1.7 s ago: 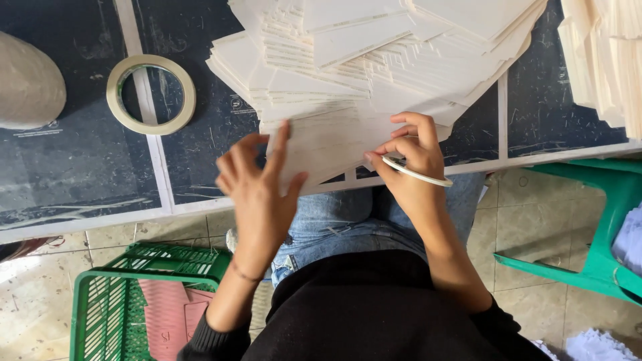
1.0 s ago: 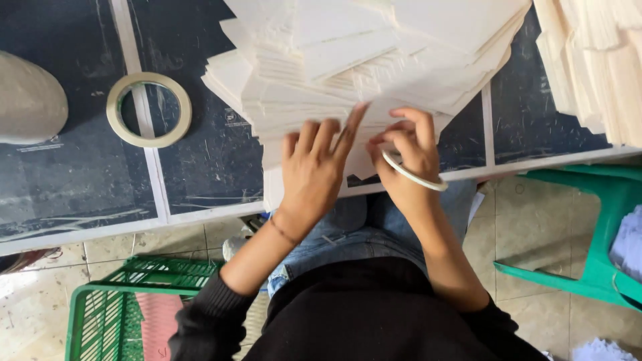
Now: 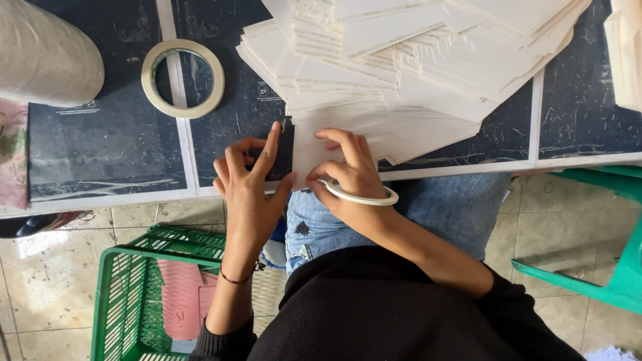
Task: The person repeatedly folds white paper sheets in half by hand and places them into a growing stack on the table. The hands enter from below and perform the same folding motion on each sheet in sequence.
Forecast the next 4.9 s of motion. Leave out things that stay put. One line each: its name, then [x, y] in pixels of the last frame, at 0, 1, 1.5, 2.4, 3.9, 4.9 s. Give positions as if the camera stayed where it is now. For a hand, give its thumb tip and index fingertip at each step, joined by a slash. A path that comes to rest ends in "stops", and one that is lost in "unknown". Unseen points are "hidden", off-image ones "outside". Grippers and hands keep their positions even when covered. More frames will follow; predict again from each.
thin white tape roll: [361, 193] [480, 166] [438, 164] [356, 186] [448, 162] [362, 196]
small metal cutter blade: [282, 125] [425, 81] [374, 128] [287, 126] [377, 131] [289, 135]
fanned stack of white paper sheets: [339, 122] [355, 87] [343, 109] [336, 118] [341, 112] [337, 122]
left hand: [292, 178]/[277, 127] [391, 116]/[423, 78] [346, 147]/[371, 127] [288, 171]/[282, 125] [348, 153]/[373, 127] [294, 177]/[282, 136]
right hand: [310, 178]/[315, 179] [422, 120]/[436, 128] [397, 126]/[404, 130] [305, 172]/[308, 171] [407, 126]/[407, 125] [310, 178]/[313, 176]

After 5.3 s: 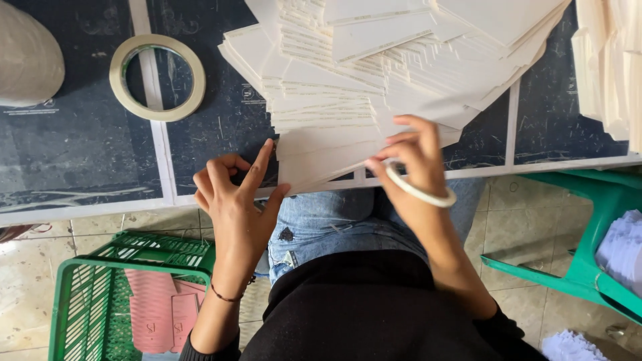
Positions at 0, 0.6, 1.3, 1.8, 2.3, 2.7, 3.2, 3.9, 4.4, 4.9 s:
thin white tape roll: [419, 185] [471, 178] [426, 190] [353, 202] [420, 180] [433, 177] [438, 169] [376, 202] [355, 202] [426, 172]
small metal cutter blade: [274, 144] [428, 85] [381, 136] [267, 128] [271, 140] [384, 126] [393, 114] [305, 122] [278, 136] [355, 130]
fanned stack of white paper sheets: [326, 135] [343, 86] [330, 120] [327, 125] [327, 134] [331, 114] [336, 101] [330, 122] [327, 126] [331, 117]
left hand: [286, 188]/[269, 145] [377, 113]/[426, 77] [358, 157]/[380, 136] [276, 181]/[263, 130] [285, 188]/[268, 141] [367, 175]/[383, 124] [358, 134]/[393, 111] [289, 160]/[303, 121] [285, 186]/[272, 139] [342, 169]/[354, 129]
right hand: [369, 158]/[382, 158] [421, 131]/[434, 134] [385, 148]/[388, 153] [296, 188]/[299, 187] [369, 156]/[385, 159] [382, 151]/[400, 155] [393, 137]/[403, 139] [329, 180]/[331, 178] [303, 180]/[309, 166] [381, 154]/[395, 157]

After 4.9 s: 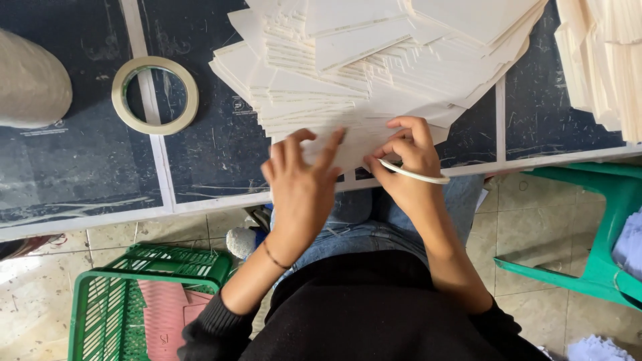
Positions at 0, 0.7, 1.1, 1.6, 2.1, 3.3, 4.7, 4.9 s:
thin white tape roll: [413, 171] [424, 164] [415, 194] [343, 207] [419, 176] [416, 181] stops
small metal cutter blade: [342, 134] [352, 139] [365, 141] [271, 151] [280, 157] [362, 141] [272, 151] [341, 133]
fanned stack of white paper sheets: [319, 122] [316, 120] [316, 125] [316, 133] [319, 139] [314, 130] [318, 139] [319, 127]
left hand: [333, 172]/[340, 133] [323, 161]/[350, 137] [343, 162]/[362, 137] [274, 192]/[267, 152] [288, 194]/[278, 154] [339, 164]/[359, 140] [286, 193]/[270, 150] [341, 180]/[340, 128]
right hand: [370, 156]/[382, 158] [381, 137]/[390, 123] [368, 160]/[371, 162] [288, 190]/[297, 191] [370, 158]/[381, 160] [370, 147]/[376, 148] [367, 155]/[379, 159] [366, 157]/[381, 161]

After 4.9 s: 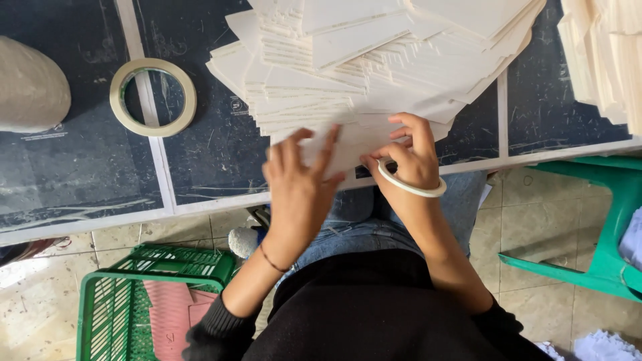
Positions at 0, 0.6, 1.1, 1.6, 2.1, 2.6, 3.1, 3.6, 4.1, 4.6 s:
thin white tape roll: [411, 178] [417, 165] [414, 184] [419, 180] [422, 178] [427, 186] [439, 161] [431, 165] [427, 167] [433, 166]
small metal cutter blade: [338, 131] [357, 103] [361, 137] [355, 142] [356, 146] [351, 132] [374, 115] [306, 140] [359, 117] [335, 123]
fanned stack of white paper sheets: [315, 125] [316, 108] [312, 127] [306, 133] [303, 135] [302, 129] [300, 122] [315, 127] stops
left hand: [338, 178]/[336, 127] [321, 133]/[354, 99] [343, 159]/[361, 136] [338, 168]/[350, 142] [338, 170]/[350, 147] [331, 156]/[343, 131] [354, 160]/[367, 116] [300, 172]/[302, 136] [347, 154]/[355, 111] [327, 155]/[331, 121]
right hand: [364, 155]/[379, 159] [377, 138]/[378, 138] [369, 145]/[373, 150] [380, 144]/[380, 146] [386, 142]/[386, 146] [387, 153]/[387, 152] [394, 118]/[391, 120] [382, 143]/[392, 144] [380, 147]/[390, 147] [385, 145]/[393, 145]

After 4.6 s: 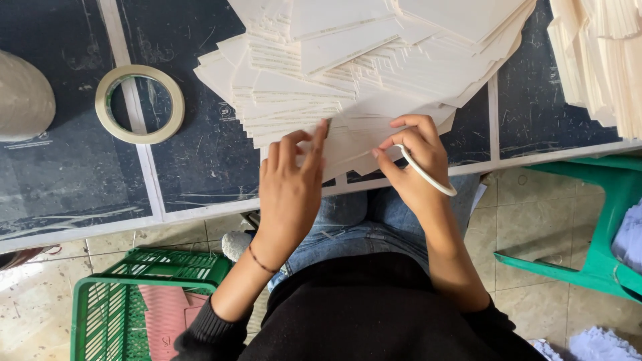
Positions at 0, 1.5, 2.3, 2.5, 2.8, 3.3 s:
small metal cutter blade: [328, 127] [335, 126] [293, 141] [288, 143] [280, 146] [277, 145]
left hand: [320, 160]/[323, 125] [341, 172]/[331, 122] [301, 177]/[288, 138] [293, 177]/[283, 140] [287, 180]/[275, 143] [287, 181]/[272, 142]
right hand: [379, 149]/[386, 149] [377, 144]/[386, 147] [375, 145]/[387, 151] [375, 142]/[387, 151] [370, 138]/[386, 144] [370, 147]/[383, 150]

